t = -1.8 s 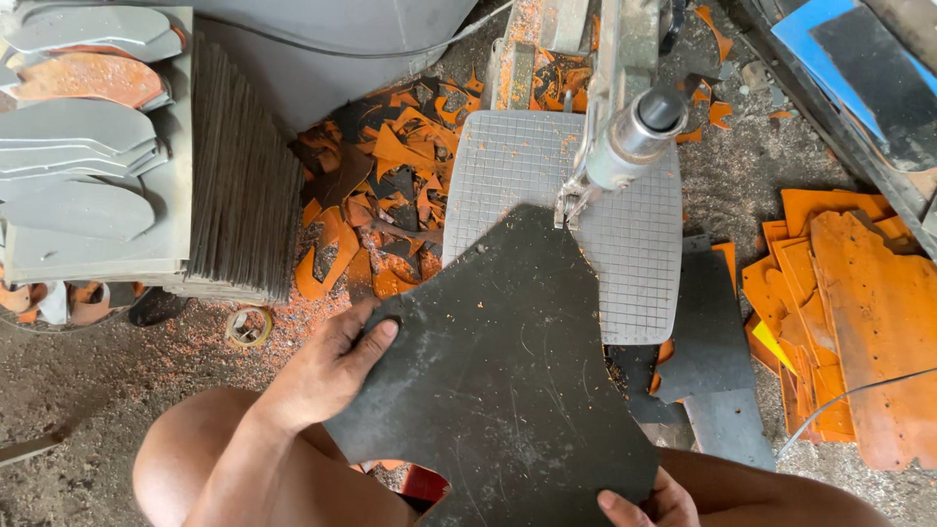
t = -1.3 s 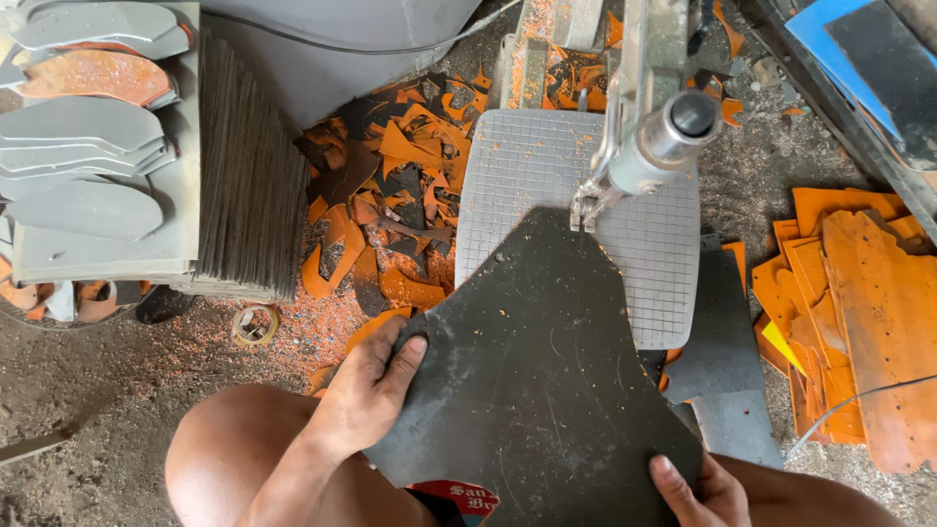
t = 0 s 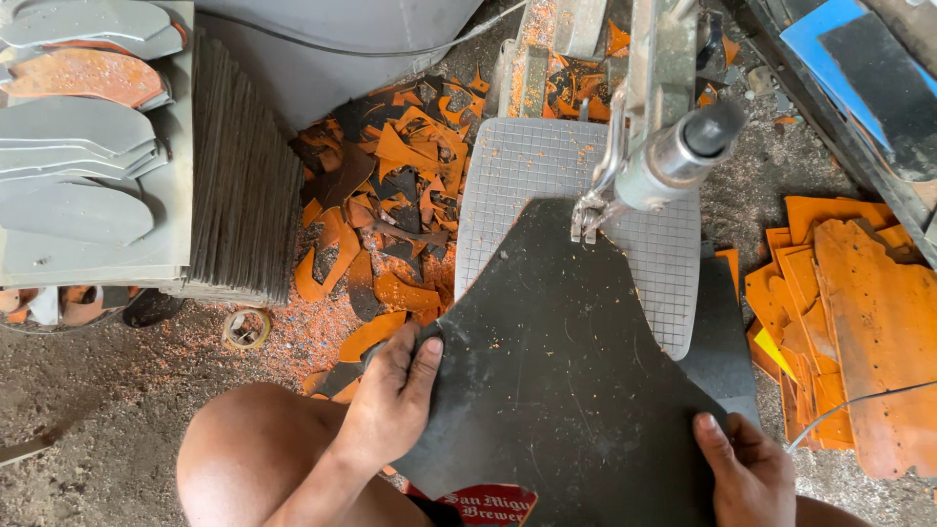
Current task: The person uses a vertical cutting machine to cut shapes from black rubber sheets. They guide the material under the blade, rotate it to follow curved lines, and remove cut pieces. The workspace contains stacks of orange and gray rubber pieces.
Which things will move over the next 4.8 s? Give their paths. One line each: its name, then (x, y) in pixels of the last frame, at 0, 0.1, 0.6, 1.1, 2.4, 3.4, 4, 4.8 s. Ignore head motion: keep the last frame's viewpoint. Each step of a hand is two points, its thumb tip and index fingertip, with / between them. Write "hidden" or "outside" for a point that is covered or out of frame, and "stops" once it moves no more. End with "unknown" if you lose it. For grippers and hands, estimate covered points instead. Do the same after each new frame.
large black rubber sheet: (556, 378) (557, 377) (586, 377) (658, 367) (686, 321) (671, 327) (668, 316) (666, 292)
left hand: (437, 340)/(425, 366) (437, 340)/(425, 364) (458, 354)/(471, 355) (517, 385)/(532, 379) (562, 365)/(550, 336) (562, 429)/(577, 353) (563, 419)/(581, 340) (565, 411)/(583, 319)
right hand: (706, 421)/(697, 428) (709, 416)/(701, 438) (735, 389)/(735, 415) (643, 494)/(666, 408) (692, 387)/(656, 315) (620, 411)/(634, 306) (618, 401)/(629, 292) (627, 381)/(624, 272)

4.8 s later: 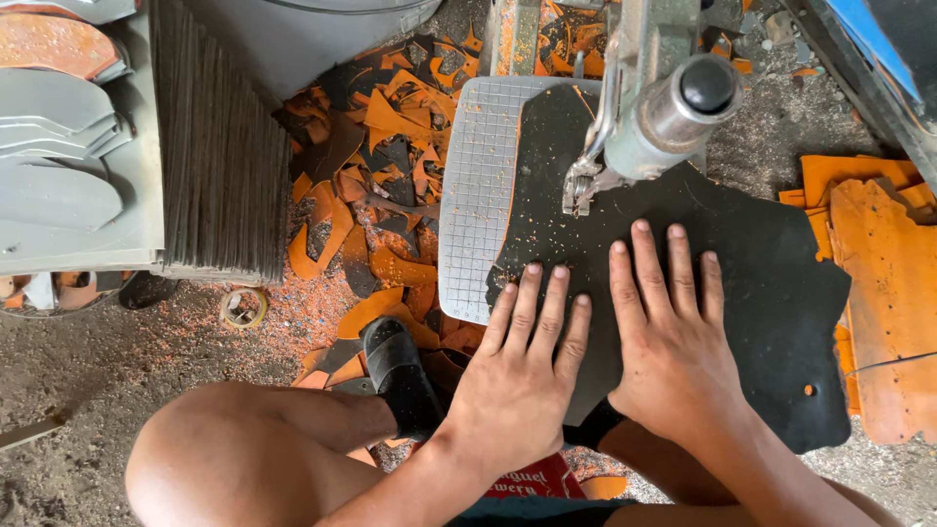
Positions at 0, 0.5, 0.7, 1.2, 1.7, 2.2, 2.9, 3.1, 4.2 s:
large black rubber sheet: (666, 266) (667, 252) (668, 243) (670, 225) (673, 239) (680, 214) (672, 173) (660, 154) (618, 110)
left hand: (557, 393)/(576, 297) (551, 378)/(577, 279) (553, 369)/(578, 271) (566, 357)/(582, 255) (565, 389)/(519, 286) (585, 374)/(531, 283) (521, 340)/(528, 311) (505, 264)/(513, 206) (515, 229)/(523, 178)
right hand: (624, 360)/(621, 245) (621, 341)/(619, 228) (625, 330)/(619, 221) (613, 356)/(617, 199) (579, 356)/(608, 253) (587, 318)/(608, 237) (548, 338)/(614, 207) (573, 335)/(619, 196) (615, 311)/(622, 191)

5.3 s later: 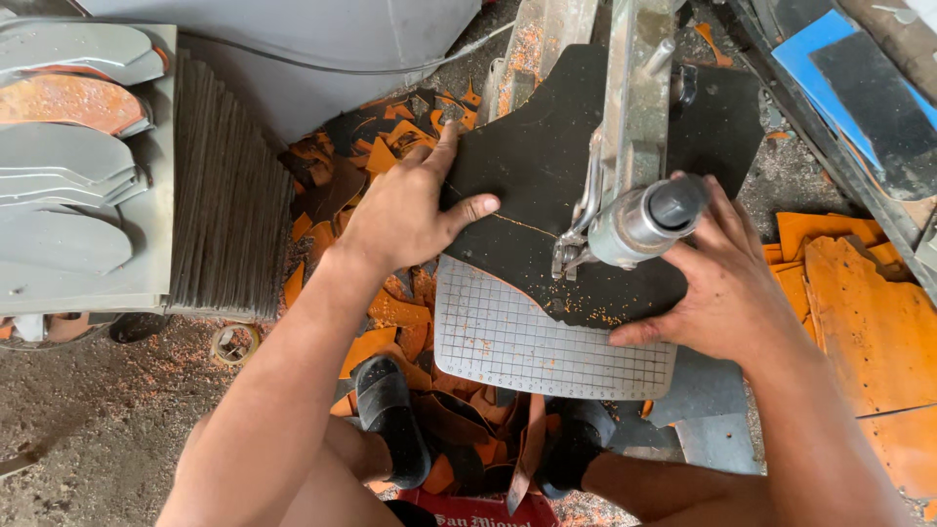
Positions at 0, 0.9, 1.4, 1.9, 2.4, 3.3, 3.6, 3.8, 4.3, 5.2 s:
large black rubber sheet: (586, 161) (503, 159) (462, 183) (447, 190) (442, 194) (442, 173) (442, 169) (439, 167) (447, 166) (437, 156)
left hand: (499, 203)/(445, 119) (513, 325)/(475, 227) (546, 359)/(495, 279) (547, 347)/(523, 291) (556, 339)/(529, 287) (556, 309)/(532, 262) (556, 301)/(533, 254) (556, 298)/(533, 252) (543, 360)/(504, 243) (537, 314)/(516, 216)
right hand: (617, 354)/(626, 221) (645, 272)/(682, 222) (637, 282)/(628, 253) (586, 304)/(605, 245) (599, 275)/(599, 246) (612, 254)/(603, 233) (618, 249)/(606, 233) (618, 245)/(609, 231) (612, 242)/(602, 215) (609, 219)/(599, 199)

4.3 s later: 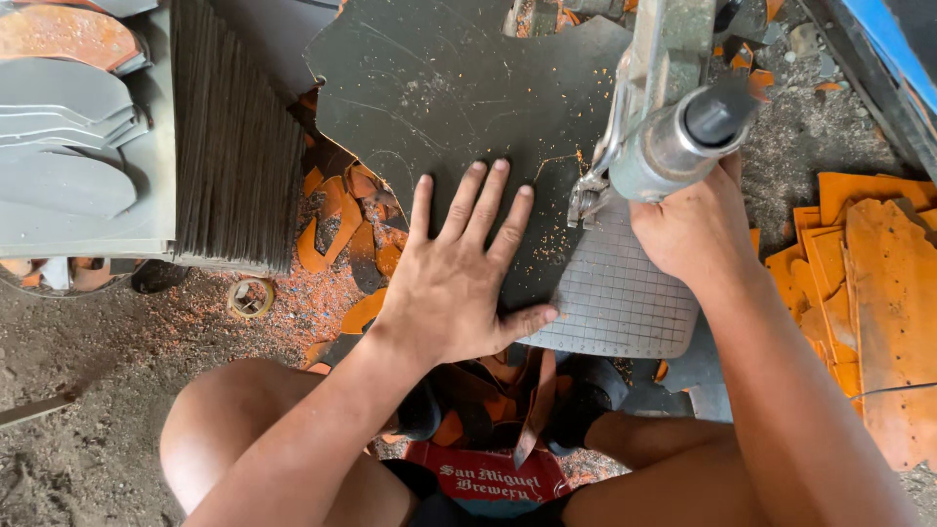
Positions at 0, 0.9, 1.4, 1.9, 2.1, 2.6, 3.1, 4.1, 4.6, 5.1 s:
large black rubber sheet: (457, 102) (447, 91) (424, 110) (416, 118) (415, 118) (418, 112) (420, 103) (410, 81) (417, 207) (420, 279)
small elongated black rubber piece: hidden hidden hidden hidden hidden hidden hidden (543, 210) (538, 216) (558, 251)
left hand: (554, 313)/(517, 188) (550, 265)/(531, 158) (560, 265)/(519, 164) (566, 260)/(513, 165) (566, 256)/(511, 164) (565, 250)/(513, 156) (564, 237)/(514, 142) (503, 266)/(502, 169) (394, 205)/(392, 224) (433, 318)/(414, 314)
right hand: (635, 191)/(626, 161) (634, 166)/(624, 144) (621, 143)/(601, 95) (610, 138)/(585, 97) (603, 133)/(581, 98) (602, 128)/(583, 94) (597, 119)/(584, 90) (529, 315)/(568, 272) (524, 303)/(571, 268) (575, 314)/(612, 262)

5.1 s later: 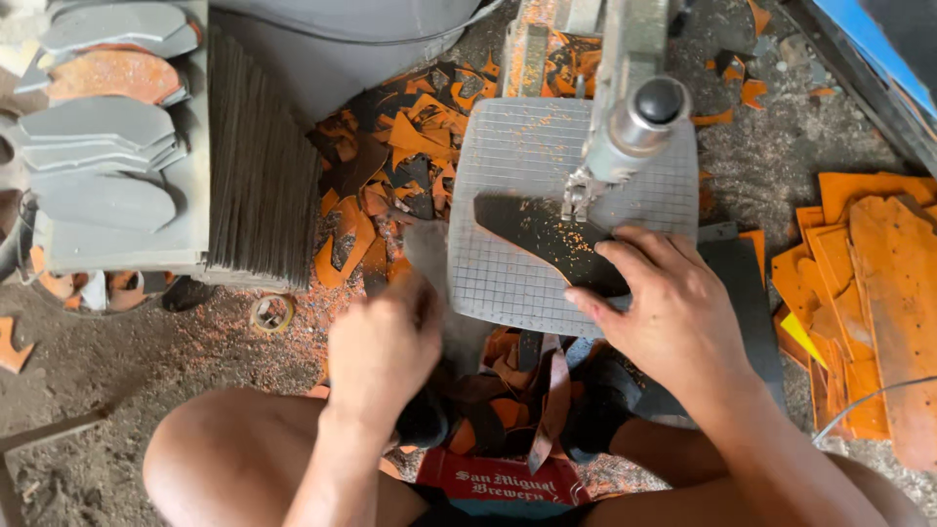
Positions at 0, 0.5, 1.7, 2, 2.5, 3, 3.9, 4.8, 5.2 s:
small elongated black rubber piece: (553, 242) (619, 299) (623, 256) (618, 252) (616, 247) (613, 245) (603, 244) (594, 230) (594, 225)
left hand: (442, 312)/(425, 310) (571, 399)/(577, 344) (614, 345)/(580, 258) (609, 346)/(578, 260) (615, 337)/(581, 255) (614, 325)/(577, 247) (557, 331)/(546, 257) stops
right hand: (573, 300)/(604, 251) (604, 337)/(615, 275) (606, 295)/(606, 245) (604, 294)/(602, 249) (606, 284)/(602, 241) (602, 277)/(602, 235) (576, 259)/(594, 218) (565, 238)/(614, 186) (561, 229)/(619, 183)

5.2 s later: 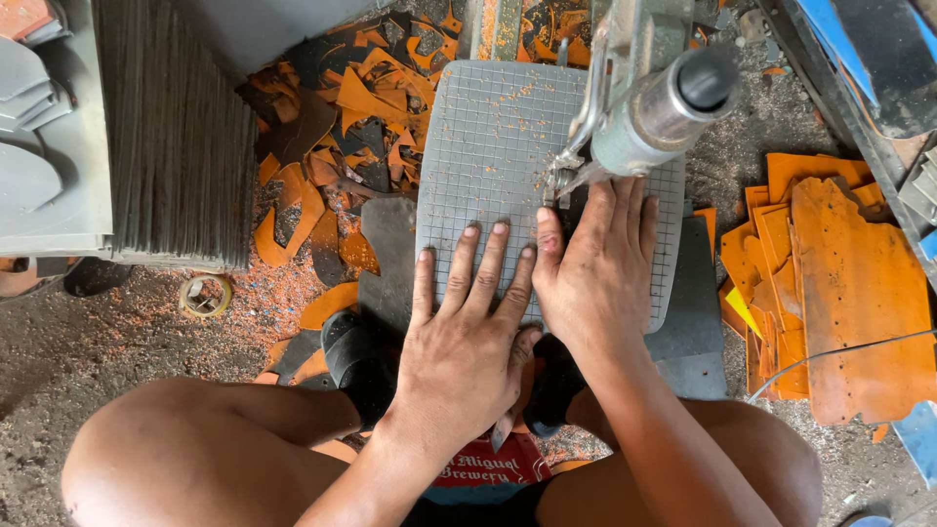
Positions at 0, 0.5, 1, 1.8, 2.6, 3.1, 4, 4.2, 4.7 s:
large black rubber sheet: (388, 268) (388, 268) (388, 268) (388, 268) (388, 268) (388, 268) (388, 268) (432, 312) (406, 312)
small elongated black rubber piece: (577, 212) (575, 206) (573, 201) (568, 199) (586, 210) (681, 120) hidden hidden hidden
left hand: (535, 333)/(524, 250) (535, 334)/(523, 251) (536, 335)/(523, 255) (535, 336)/(522, 258) (511, 368)/(506, 277) (418, 430)/(405, 371) (380, 257)/(396, 174) (429, 239)/(423, 185) (428, 232)/(424, 188)
right hand: (540, 216)/(605, 167) (522, 213)/(597, 176) (524, 201)/(600, 156) (525, 195)/(596, 144) (558, 240)/(629, 172) (666, 182)/(710, 170) (687, 361)/(701, 314) (669, 347)/(687, 299) (688, 324)/(703, 277)

